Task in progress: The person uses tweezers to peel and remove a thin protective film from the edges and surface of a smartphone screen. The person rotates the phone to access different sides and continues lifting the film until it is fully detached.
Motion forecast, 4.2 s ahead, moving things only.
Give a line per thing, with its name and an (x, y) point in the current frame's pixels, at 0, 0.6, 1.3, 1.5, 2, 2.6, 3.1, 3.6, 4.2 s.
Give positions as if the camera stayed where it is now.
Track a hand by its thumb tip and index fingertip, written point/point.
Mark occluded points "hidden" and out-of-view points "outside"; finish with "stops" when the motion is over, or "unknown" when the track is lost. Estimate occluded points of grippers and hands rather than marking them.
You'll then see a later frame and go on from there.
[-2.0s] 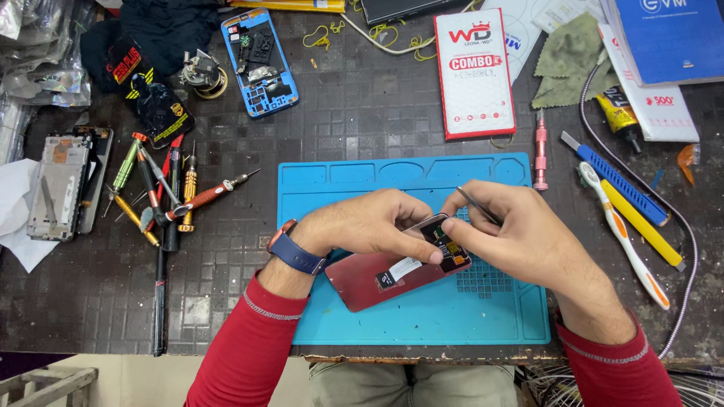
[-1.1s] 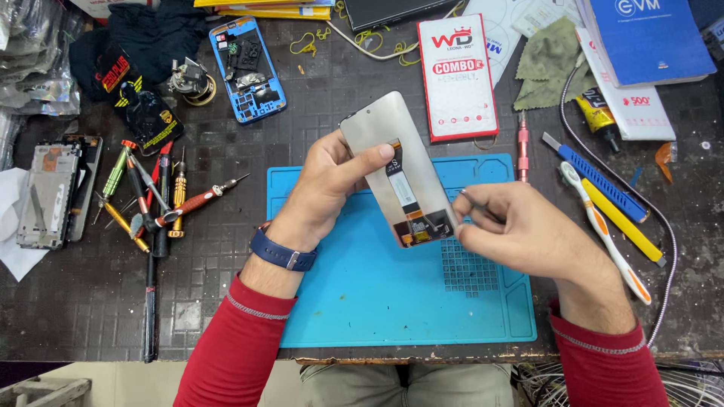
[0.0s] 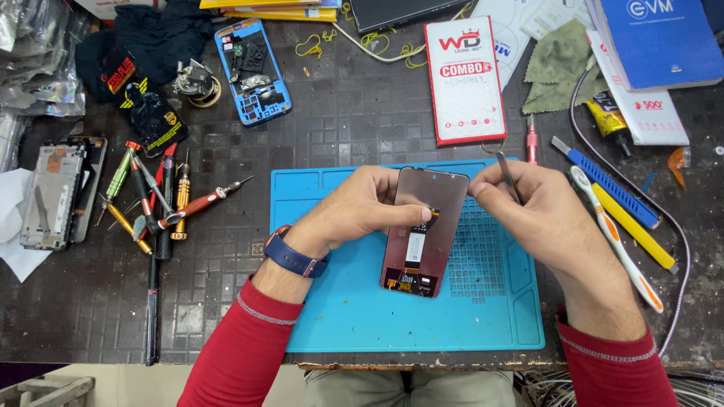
smartphone screen panel with flex cable: (424, 232) (423, 236) (422, 241) (418, 243) (418, 249) stops
metal tweezers: (509, 179) (504, 183) (500, 184) (496, 185) (502, 169) (496, 192) stops
left hand: (426, 216)/(424, 212) (426, 222)/(427, 214) (428, 227)/(427, 218) (425, 229)/(429, 219) (427, 239)/(431, 230) (425, 234)/(433, 220) stops
right hand: (477, 189)/(472, 196) (474, 193)/(472, 203) (474, 198)/(475, 209) (475, 199)/(475, 208) (491, 197)/(484, 205) (472, 209)/(473, 216) stops

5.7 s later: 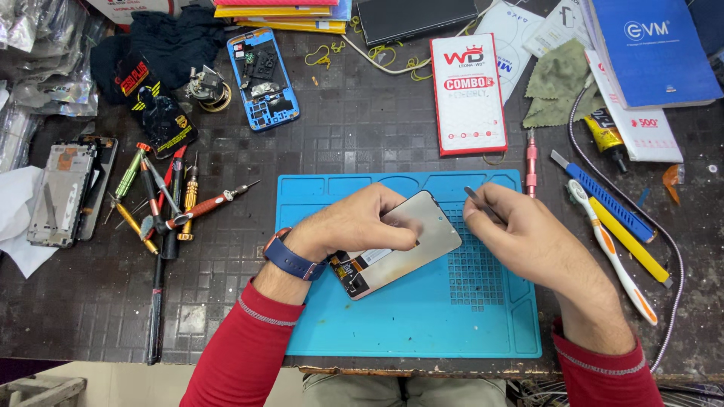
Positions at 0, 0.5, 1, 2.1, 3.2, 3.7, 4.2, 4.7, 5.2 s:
smartphone screen panel with flex cable: (396, 245) (394, 252) (391, 251) (392, 251) (392, 252) (394, 255) (393, 259) stops
metal tweezers: (484, 206) (480, 215) (490, 190) (488, 195) (488, 195) (486, 203) (478, 223) (479, 222) (476, 218)
left hand: (411, 242)/(405, 244) (406, 249)/(395, 251) (408, 245)/(394, 246) (408, 243)/(397, 245) (410, 245)/(398, 248) (411, 246)/(397, 248) (409, 254)/(392, 252) (408, 254)/(394, 252) (409, 259)/(394, 257)
right hand: (469, 212)/(476, 220) (461, 231)/(464, 238) (478, 198)/(487, 197) (472, 197)/(486, 202) (473, 198)/(488, 203) (466, 211)/(470, 220) (463, 245)/(461, 246) stops

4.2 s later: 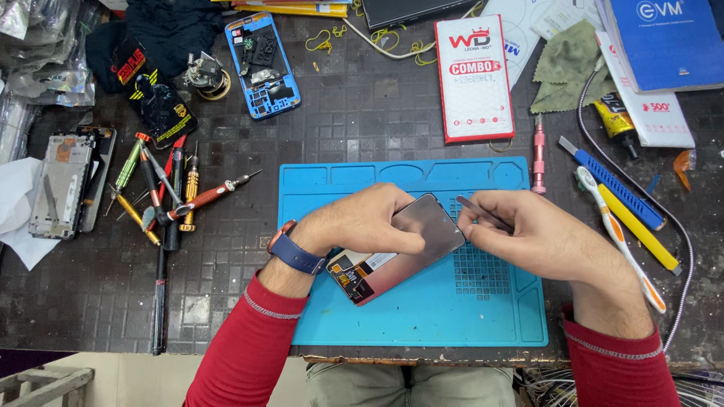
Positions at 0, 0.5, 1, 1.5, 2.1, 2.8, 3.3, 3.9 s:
smartphone screen panel with flex cable: (396, 250) (396, 250) (397, 255) (396, 256) (396, 255) (397, 255) (394, 258) (393, 271)
metal tweezers: (483, 214) (484, 212) (482, 208) (480, 206) (480, 206) (489, 184) (492, 182) (468, 209)
left hand: (413, 245)/(395, 243) (412, 245)/(397, 243) (413, 250)/(397, 248) (417, 253)/(409, 249) (419, 250)/(403, 248) (415, 249)/(398, 246) (420, 257)/(409, 252) (418, 270)/(414, 266)
right hand: (468, 235)/(465, 237) (467, 233)/(464, 235) (465, 232)/(468, 238) (466, 236)/(472, 240) (460, 232)/(472, 229) (491, 192)/(491, 201) (470, 186)/(475, 191) (445, 223)/(449, 232)

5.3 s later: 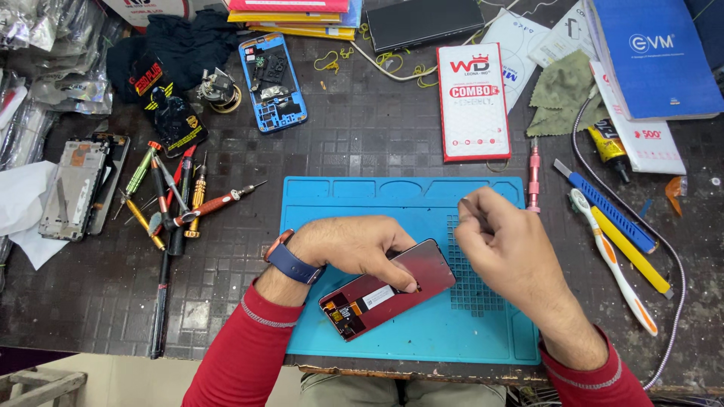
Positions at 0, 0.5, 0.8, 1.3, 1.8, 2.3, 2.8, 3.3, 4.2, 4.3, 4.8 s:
smartphone screen panel with flex cable: (387, 289) (387, 292) (386, 292) (401, 264) (407, 251) (420, 274) (420, 285) stops
metal tweezers: (475, 213) (487, 215) (447, 246) (466, 221) (483, 265) (476, 224) (471, 230) (467, 233) (462, 224) (462, 225) (474, 211)
left hand: (414, 291)/(414, 286) (411, 292)/(414, 284) (410, 295)/(404, 284) (400, 287)/(418, 260) (392, 233)/(401, 199) (410, 261)/(431, 236) (416, 269)/(442, 227) (416, 272)/(446, 230) (416, 270)/(443, 224) stops
right hand: (465, 220)/(467, 221) (468, 215)/(482, 230) (424, 258)/(426, 237) (452, 230)/(459, 242) (456, 277)/(456, 280) (448, 237)/(448, 242) (445, 245)/(447, 252) (445, 252)/(444, 259) (442, 251)/(447, 254) (442, 251)/(448, 253) (467, 228)/(465, 241)

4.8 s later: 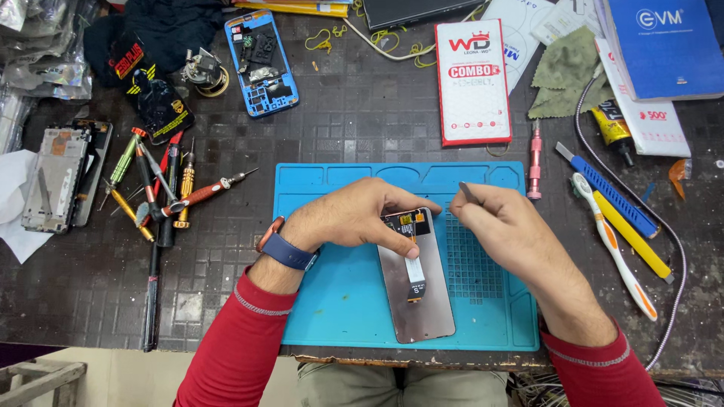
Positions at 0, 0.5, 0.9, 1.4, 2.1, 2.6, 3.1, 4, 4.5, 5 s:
smartphone screen panel with flex cable: (416, 276) (416, 275) (417, 278) (416, 277) (419, 278) (420, 280) (418, 282) (435, 256) (437, 266) (437, 267)
metal tweezers: (471, 196) (476, 195) (474, 198) (468, 204) (463, 205) (460, 206) (468, 199) (503, 202) (519, 223) (519, 221)
left hand: (414, 260)/(439, 210) (416, 261)/(437, 221) (417, 262)/(435, 225) (415, 263)/(429, 216) (417, 262)/(428, 201) (416, 265)/(426, 206) (414, 268)/(421, 220) (444, 237)/(448, 197) (446, 257)/(427, 218) (449, 263)/(425, 227)
right hand: (464, 213)/(462, 226) (455, 196)/(472, 225) (452, 197)/(466, 222) (447, 211)/(443, 210) (438, 213)/(436, 221) (439, 219)/(440, 229) (451, 204)/(462, 211) (465, 213)/(476, 200) (472, 234)/(491, 223) (473, 234)/(490, 221)

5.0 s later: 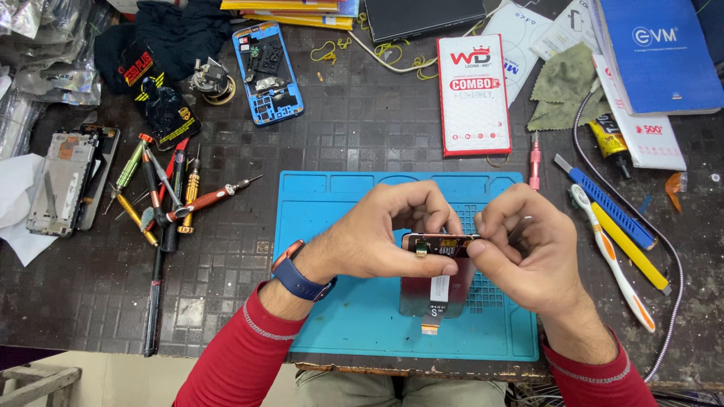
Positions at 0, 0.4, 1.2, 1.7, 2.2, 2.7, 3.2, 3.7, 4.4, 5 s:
smartphone screen panel with flex cable: (437, 276) (438, 274) (427, 263) (427, 266) (423, 267) (413, 274) (414, 279) (414, 279) (416, 278) (449, 234)
metal tweezers: (518, 232) (519, 226) (502, 208) (485, 205) (483, 203) (468, 220) (464, 228) (467, 230) (465, 223) (500, 206)
left hand: (449, 272)/(426, 235) (435, 264)/(434, 232) (417, 232)/(414, 210) (416, 230)/(419, 204) (423, 227)/(429, 209) (423, 229)/(424, 231) (423, 235)/(425, 231) (425, 236)/(426, 233) (428, 233)/(427, 234) (413, 182)/(422, 186)
right hand: (473, 243)/(490, 231) (474, 241)/(490, 227) (468, 218)/(474, 210) (461, 209)/(461, 213) (460, 209)/(460, 214) (449, 225)/(444, 232) (445, 241)/(444, 251) (450, 247)/(452, 254) (447, 238)/(452, 246) (479, 214)/(474, 235)

